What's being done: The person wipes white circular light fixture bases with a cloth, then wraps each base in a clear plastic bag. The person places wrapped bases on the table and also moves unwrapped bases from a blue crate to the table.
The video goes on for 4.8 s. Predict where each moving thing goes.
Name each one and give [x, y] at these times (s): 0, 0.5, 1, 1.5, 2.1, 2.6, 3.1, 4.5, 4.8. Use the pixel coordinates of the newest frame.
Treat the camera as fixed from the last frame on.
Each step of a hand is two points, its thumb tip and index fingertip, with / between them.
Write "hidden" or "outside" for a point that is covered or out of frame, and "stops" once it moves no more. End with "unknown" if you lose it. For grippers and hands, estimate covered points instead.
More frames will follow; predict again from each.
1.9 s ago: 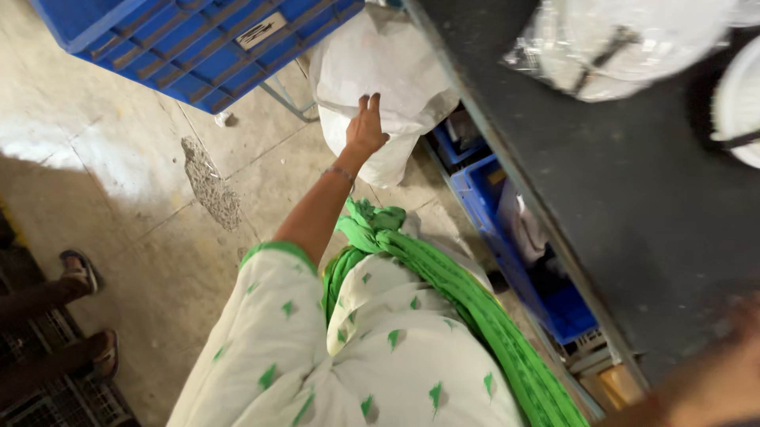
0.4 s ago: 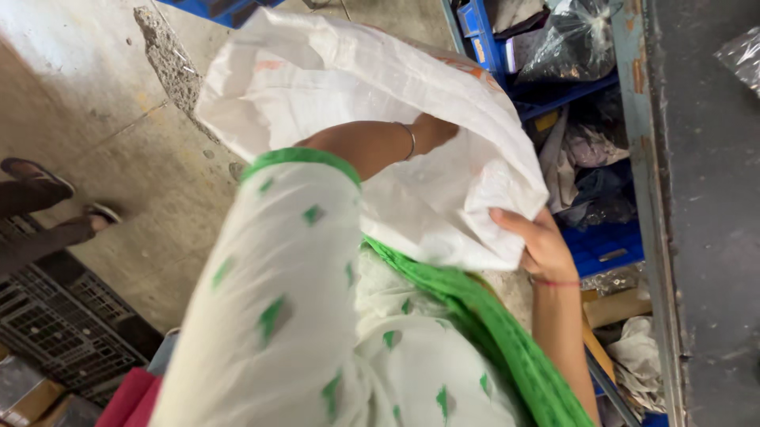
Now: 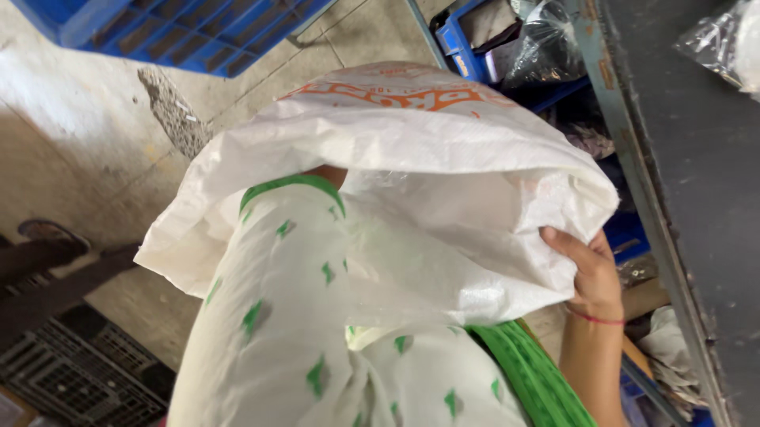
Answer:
white woven sack: [392, 196] [415, 95] [412, 47] stops
clear plastic bag: hidden hidden hidden outside [527, 168] [716, 354] outside outside outside
bunch of clear plastic bags: hidden [448, 98] [400, 86] [419, 90] [580, 265] [619, 416] outside outside outside
left hand: [403, 117]/[420, 89] [414, 70]/[416, 74] [397, 38]/[415, 30] [409, 36]/[420, 24] [578, 237]/[594, 230] [680, 382]/[689, 373] [746, 384]/[738, 377] outside outside
right hand: [546, 236]/[550, 197] [504, 153]/[517, 143] [476, 177]/[483, 162] [464, 202]/[561, 104] [601, 317]/[671, 263] [644, 424]/[664, 403] outside outside outside

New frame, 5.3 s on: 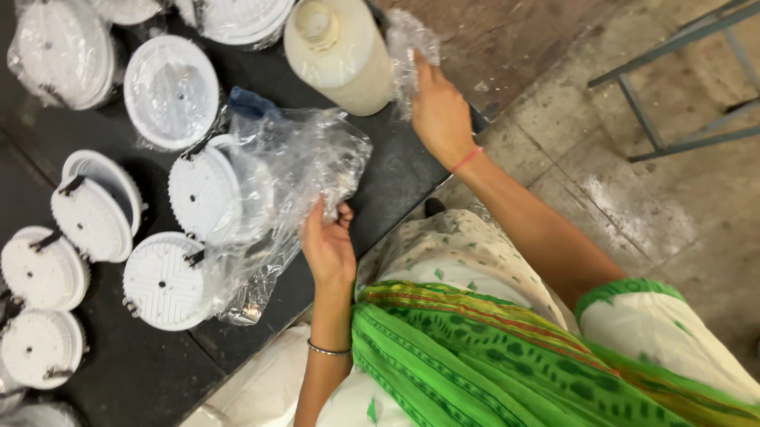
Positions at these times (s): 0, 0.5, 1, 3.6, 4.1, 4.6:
clear plastic bag: [291, 190] [313, 190] [328, 232] hidden [282, 202] [327, 193]
bunch of clear plastic bags: [410, 57] [407, 95] [344, 257] hidden [418, 65] [418, 65]
small clear plastic bag: [492, 221] [492, 221] [492, 221] [434, 270] [477, 286] [525, 82]
left hand: [316, 203]/[326, 198] [332, 217]/[346, 214] [331, 278]/[325, 257] unknown
right hand: [417, 98]/[420, 56] [429, 109]/[434, 60] [411, 222]/[401, 201] [434, 257]/[435, 255] [487, 264]/[487, 261] [506, 154]/[513, 138]

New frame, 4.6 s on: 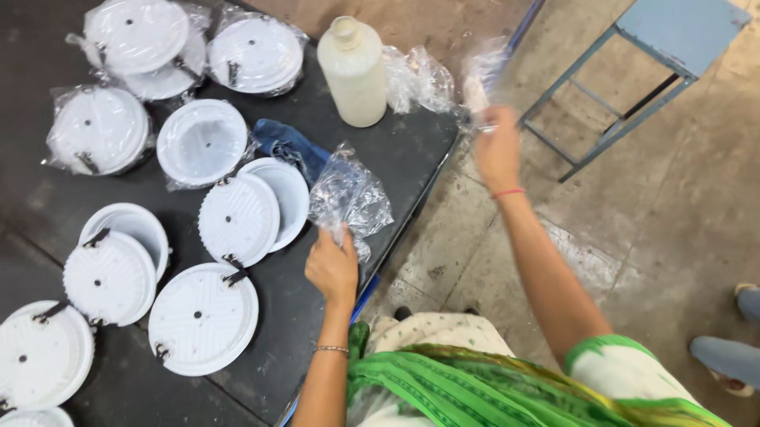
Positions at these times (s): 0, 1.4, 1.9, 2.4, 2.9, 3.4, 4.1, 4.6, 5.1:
clear plastic bag: [348, 199] [328, 266] [353, 233] [323, 270] [271, 397] outside outside outside outside
small clear plastic bag: [483, 81] [452, 88] [439, 86] [451, 104] hidden hidden hidden hidden hidden
left hand: [345, 226]/[330, 233] [344, 285]/[336, 295] [364, 255]/[356, 266] [349, 295]/[335, 298] outside outside outside outside outside
right hand: [488, 132]/[489, 116] [436, 125]/[442, 111] [419, 124]/[423, 103] [378, 187]/[358, 175] [275, 337]/[273, 328] [246, 398]/[252, 408] [263, 414]/[170, 398] [265, 425]/[170, 385] outside/[163, 396]

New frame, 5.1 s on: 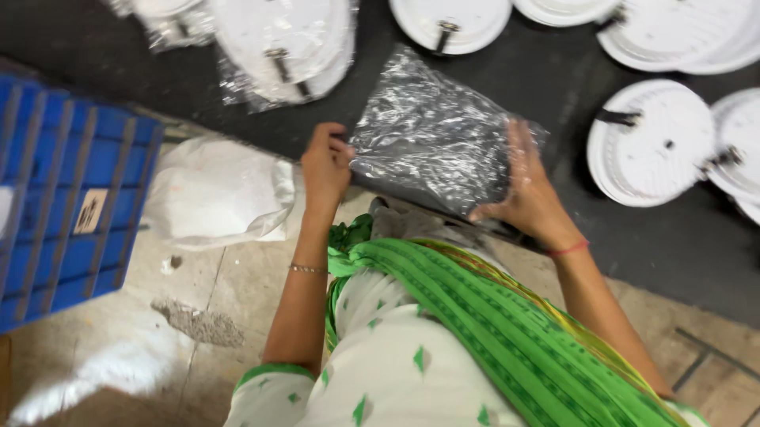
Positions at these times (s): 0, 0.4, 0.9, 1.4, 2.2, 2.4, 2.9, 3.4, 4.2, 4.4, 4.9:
clear plastic bag: [439, 136] [433, 139] [433, 138] [425, 138] [449, 135] [452, 135] [443, 127] [369, 110] [366, 124] [395, 141] [382, 141]
white round light fixture base: [659, 142] [659, 142] [659, 142] [632, 169] [619, 168] [622, 168] [633, 177] [561, 132] [503, 131] stops
left hand: [350, 152]/[343, 128] [517, 229]/[499, 141] [486, 196]/[492, 134] [479, 187]/[471, 138] [472, 156]/[484, 136] [481, 156]/[489, 135] [505, 169]/[496, 135] [410, 161]/[405, 152] [320, 121]/[322, 154] [351, 125]/[342, 164] [345, 158]/[339, 178]
right hand: [472, 222]/[514, 122] [493, 204]/[501, 157] [667, 176]/[708, 157] [650, 195]/[681, 182] [668, 202]/[642, 192] [659, 198]/[646, 186] [692, 208]/[663, 188] [573, 198]/[579, 179] outside outside outside

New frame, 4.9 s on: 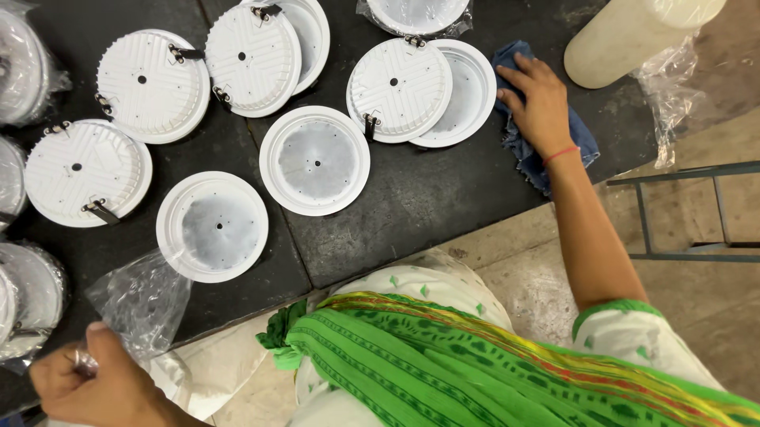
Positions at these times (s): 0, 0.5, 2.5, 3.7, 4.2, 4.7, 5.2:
clear plastic bag: [140, 302] [154, 296] [116, 304] [143, 288] [112, 276] stops
white round light fixture base: [213, 227] [213, 227] [213, 227] [213, 227] [192, 244] [199, 241] [194, 244]
blue denim cloth: [544, 125] [552, 120] [608, 108] [423, 171] [214, 312] [234, 295] [184, 248]
left hand: [109, 344]/[113, 366] [106, 328]/[118, 345] [73, 335]/[76, 328] [182, 255]/[164, 259] [190, 254]/[165, 239] [198, 249]/[171, 225] [195, 250]/[168, 227]
right hand: [496, 92]/[501, 67] [513, 85]/[502, 70] [619, 50]/[608, 54] [442, 97]/[436, 97] [257, 274]/[238, 261] [265, 241]/[249, 233] [218, 191]/[204, 188]

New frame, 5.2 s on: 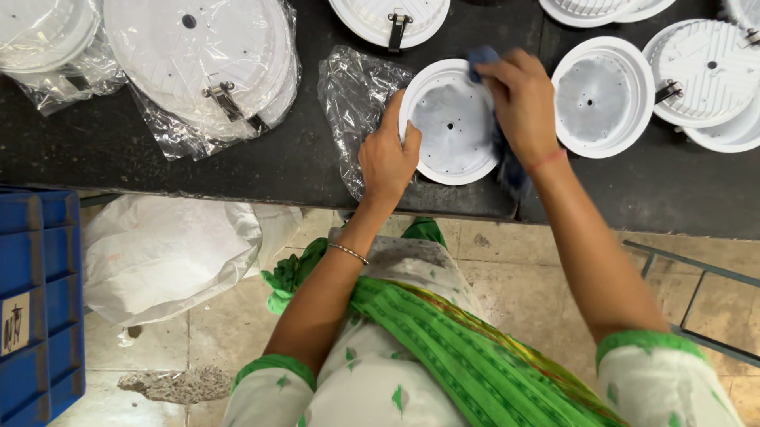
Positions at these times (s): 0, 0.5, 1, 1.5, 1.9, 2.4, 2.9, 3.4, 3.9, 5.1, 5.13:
clear plastic bag: [356, 113] [356, 113] [356, 113] [356, 113] [356, 113] [356, 113] [356, 113] [405, 210] [549, 206] stops
white round light fixture base: [454, 122] [453, 121] [458, 116] [459, 112] [457, 119] [454, 118] [455, 121] [409, 119] stops
white round light fixture base: [600, 97] [600, 97] [600, 97] [600, 97] [600, 97] [600, 97] [600, 97] [600, 97] [597, 99] [589, 118] [589, 117]
blue denim cloth: [501, 125] [504, 132] [461, 141] [459, 165] [492, 210] [518, 144] [495, 224] [616, 250] [663, 205] [615, 184] [618, 179]
left hand: [412, 127]/[400, 89] [414, 123]/[403, 85] [416, 123]/[405, 87] [399, 128]/[395, 90] [413, 127]/[403, 82] [409, 127]/[401, 83] [404, 127]/[392, 90] [442, 211]/[425, 191] [547, 116]/[523, 85] [546, 147]/[524, 98] [546, 147]/[525, 98]
right hand: [488, 82]/[482, 71] [480, 76]/[477, 67] [422, 83]/[415, 72] [411, 138]/[400, 126] [457, 198]/[447, 184] [506, 88]/[501, 81] [492, 190]/[490, 177] [634, 203]/[632, 190] [683, 160]/[685, 145] [621, 149]/[624, 137] [623, 142]/[626, 130]

